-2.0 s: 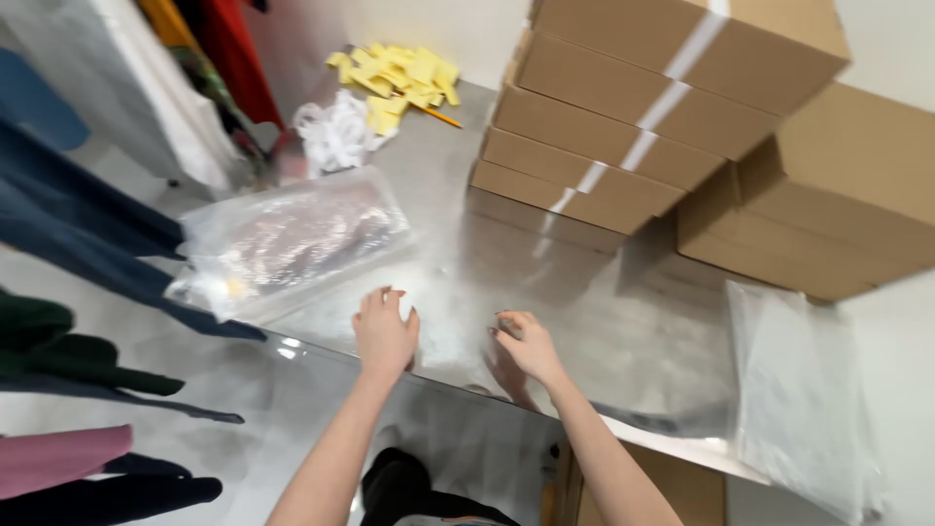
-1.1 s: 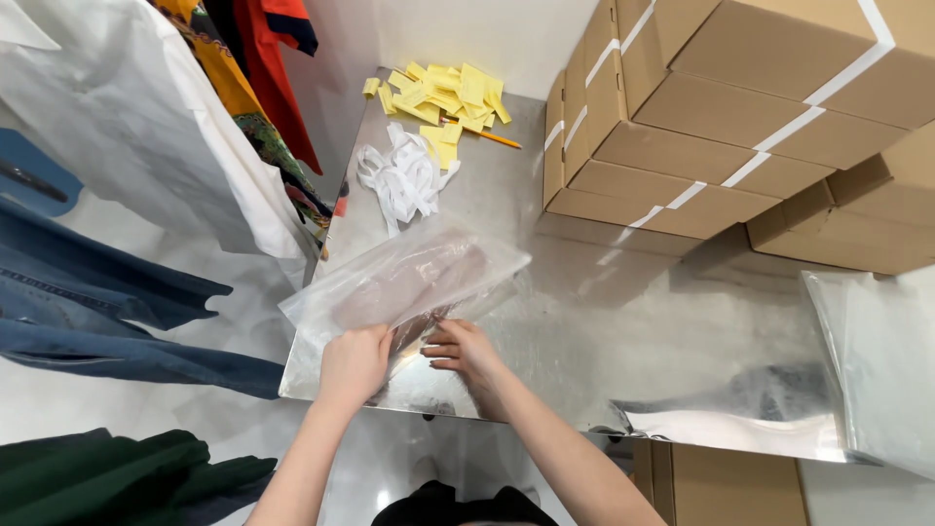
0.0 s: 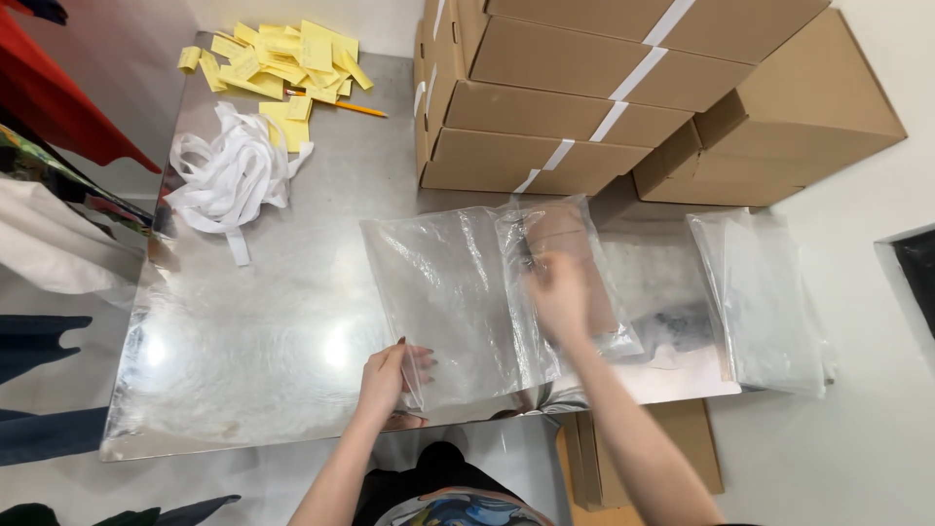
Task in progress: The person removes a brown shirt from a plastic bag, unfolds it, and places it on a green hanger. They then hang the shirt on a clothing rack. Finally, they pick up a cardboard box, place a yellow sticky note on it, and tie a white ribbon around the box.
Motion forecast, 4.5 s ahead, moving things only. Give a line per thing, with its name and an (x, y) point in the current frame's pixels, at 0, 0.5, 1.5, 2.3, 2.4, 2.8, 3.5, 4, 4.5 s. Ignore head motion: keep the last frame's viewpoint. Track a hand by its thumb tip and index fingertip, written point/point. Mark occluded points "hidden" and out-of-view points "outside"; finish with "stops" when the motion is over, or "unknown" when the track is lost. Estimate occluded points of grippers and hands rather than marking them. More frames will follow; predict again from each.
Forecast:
clear plastic bag: (489, 304) (495, 301) (487, 301) (519, 296) (516, 299) (515, 300) (521, 295) (501, 308) (504, 316)
brown patterned shirt: (573, 270) (573, 270) (573, 270) (573, 270) (573, 270) (573, 270) (575, 268) (560, 281) (522, 294)
left hand: (408, 344)/(430, 354) (409, 361)/(422, 371) (420, 365)/(431, 383) (507, 312)/(504, 301) (524, 301)/(519, 292) (538, 273)/(539, 261) (579, 267)/(552, 269) (573, 273)/(541, 274) (537, 285)/(505, 286)
right hand: (526, 275)/(539, 259) (411, 352)/(420, 354) (421, 351)/(430, 353) (467, 360)/(481, 363) (515, 335)/(513, 335) (613, 272)/(616, 267) (608, 270)/(600, 275) (599, 290)/(593, 294) (599, 285)/(591, 289)

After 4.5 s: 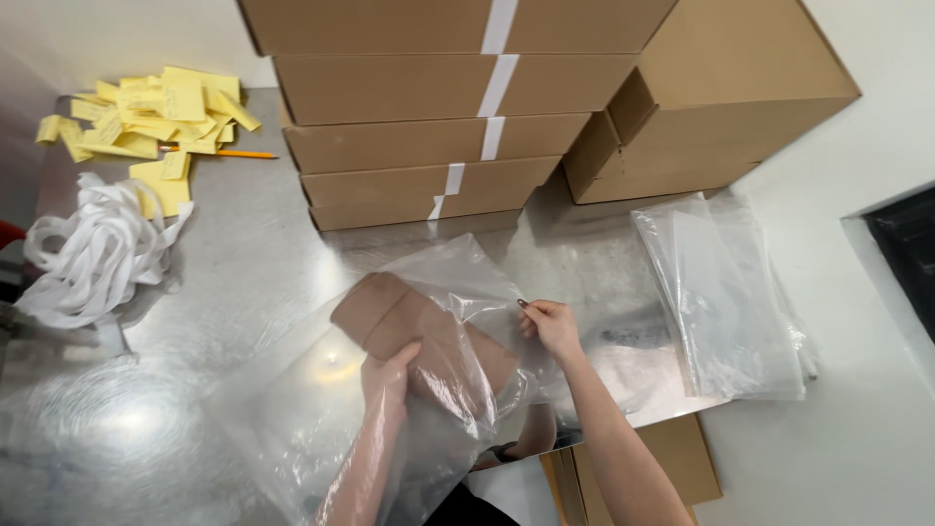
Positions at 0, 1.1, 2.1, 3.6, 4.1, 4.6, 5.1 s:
clear plastic bag: (387, 383) (485, 335) (466, 345) (538, 324) (552, 333) (558, 333) (549, 338)
brown patterned shirt: (424, 343) (229, 407) (218, 403) stops
left hand: (426, 340)/(401, 338) (269, 404)/(216, 382) (364, 382)/(371, 398) (613, 388)/(600, 370) (567, 375)/(559, 337) (569, 392)/(565, 350) (535, 347)/(519, 345)
right hand: (528, 310)/(519, 317) (484, 341)/(509, 307) (548, 349)/(567, 321) (621, 356)/(614, 342) (638, 357)/(641, 360) (640, 357)/(662, 359) (632, 359)/(639, 377)

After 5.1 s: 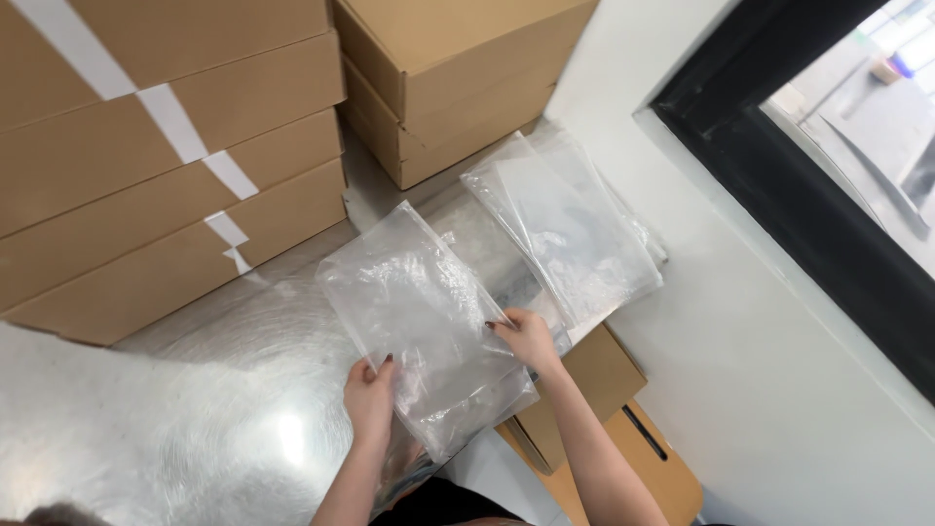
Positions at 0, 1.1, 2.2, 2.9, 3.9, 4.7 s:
clear plastic bag: (424, 329) (549, 224) (563, 205) stops
brown patterned shirt: (51, 517) (51, 517) (51, 517) (51, 517) (200, 445) (274, 393)
left hand: (389, 359)/(380, 360) (541, 244)/(526, 257) (564, 260)/(539, 218) (261, 468)/(215, 464) (245, 463)/(207, 439) (288, 419)/(272, 396)
right hand: (492, 322)/(503, 336) (619, 231)/(635, 215) (560, 225)/(579, 196) (317, 381)/(305, 339) (256, 418)/(281, 385) (320, 353)/(330, 352)

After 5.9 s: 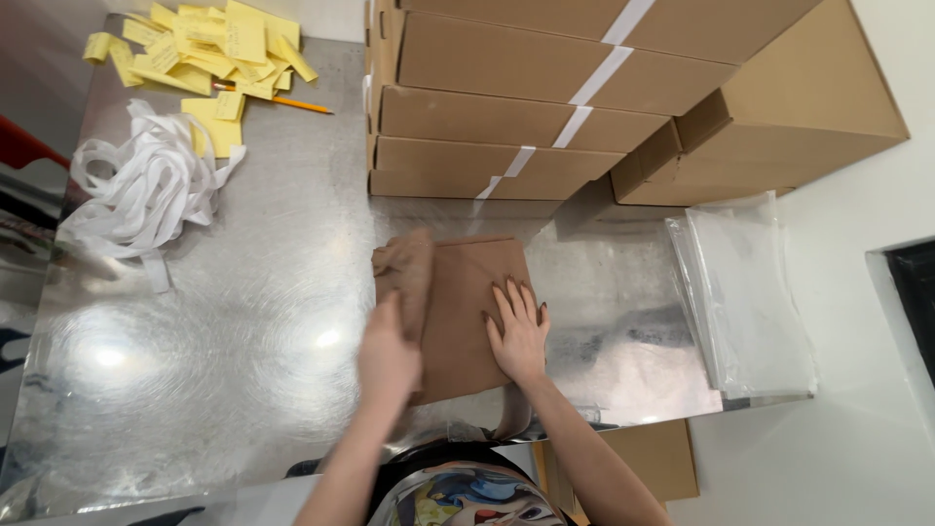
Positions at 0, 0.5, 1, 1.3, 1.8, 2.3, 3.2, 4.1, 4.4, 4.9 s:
brown patterned shirt: (456, 317) (414, 324) (410, 325) (401, 326) (436, 328) (439, 329) (387, 337) (394, 329) (396, 327) (357, 341)
left hand: (401, 348)/(394, 294) (391, 367)/(340, 321) (257, 383)/(232, 350) (323, 365)/(260, 339) (301, 364)/(287, 339) (270, 382)/(248, 355) (285, 373)/(259, 342) (288, 375)/(255, 342) (286, 373)/(254, 341) (211, 357)/(255, 338)
right hand: (491, 318)/(495, 288) (490, 316)/(494, 289) (515, 312)/(518, 284) (521, 310)/(523, 282) (554, 308)/(557, 281) (546, 301)/(554, 281) (325, 165)/(322, 155) (433, 245)/(429, 234) (344, 213)/(359, 203) (299, 309)/(303, 316)

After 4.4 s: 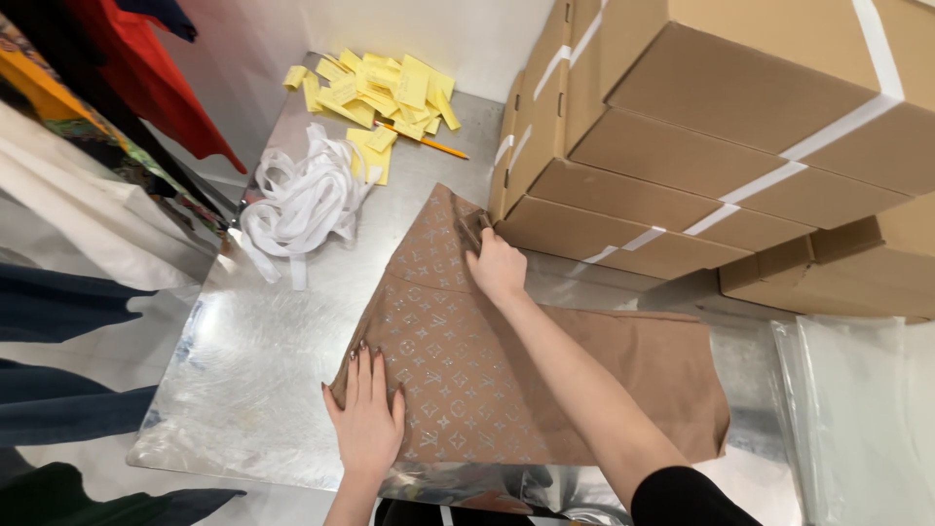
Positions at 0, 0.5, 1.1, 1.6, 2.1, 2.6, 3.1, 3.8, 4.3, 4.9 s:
brown patterned shirt: (511, 373) (505, 381) (515, 376) (531, 391) (532, 432) (532, 425) (528, 425) (505, 435) (540, 501) outside
left hand: (399, 390)/(378, 353) (352, 361)/(382, 351) (383, 403)/(366, 401) (336, 457)/(326, 466) (365, 483)/(322, 495) (368, 477)/(314, 498) (364, 487)/(332, 500) (335, 509)/(331, 517) outside outside
right hand: (472, 252)/(486, 244) (459, 341)/(459, 348) (633, 402)/(612, 364) (687, 465)/(688, 458) (639, 497)/(646, 459) outside/(727, 499) (439, 422)/(428, 384) (359, 400)/(362, 396) (399, 452)/(411, 455) outside

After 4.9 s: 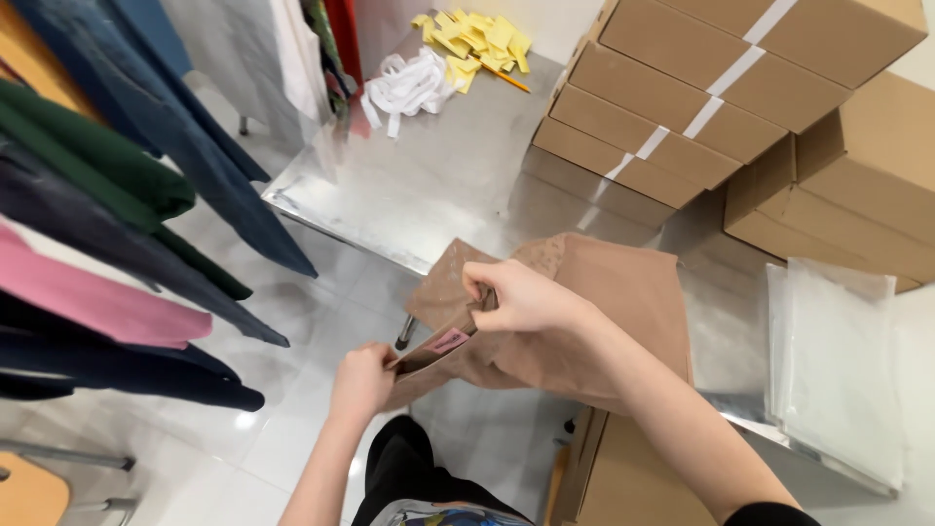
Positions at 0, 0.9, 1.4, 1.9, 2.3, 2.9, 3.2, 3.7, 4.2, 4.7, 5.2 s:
brown patterned shirt: (548, 329) (119, 482) outside outside outside outside outside outside (35, 359) (85, 348) (54, 346)
green plastic hanger: hidden outside outside outside outside outside outside outside (217, 269) (209, 279) (123, 278)
left hand: (392, 364)/(394, 367) outside outside outside outside outside outside outside outside (36, 255)/(23, 266) (32, 252)/(16, 271)
right hand: (475, 319)/(481, 300) (199, 376)/(192, 393) (3, 303)/outside outside outside outside outside outside (321, 293)/(310, 299) (321, 298)/(304, 300) (231, 292)/(213, 292)

